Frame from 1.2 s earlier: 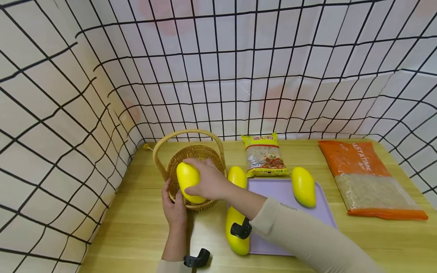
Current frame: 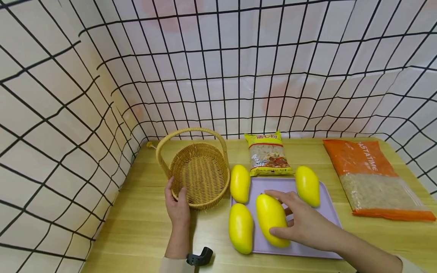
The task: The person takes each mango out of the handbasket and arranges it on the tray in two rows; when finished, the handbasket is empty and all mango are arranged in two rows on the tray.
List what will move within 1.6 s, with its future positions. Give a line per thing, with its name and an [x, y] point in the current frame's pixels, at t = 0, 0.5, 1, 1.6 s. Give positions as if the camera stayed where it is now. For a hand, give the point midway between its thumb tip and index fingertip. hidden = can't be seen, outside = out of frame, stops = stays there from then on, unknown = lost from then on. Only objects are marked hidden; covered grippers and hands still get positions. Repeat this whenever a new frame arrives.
yellow mango: [272, 220] [306, 231] [314, 231] [314, 230]
right hand: [268, 210] [304, 217] [313, 216] [314, 216]

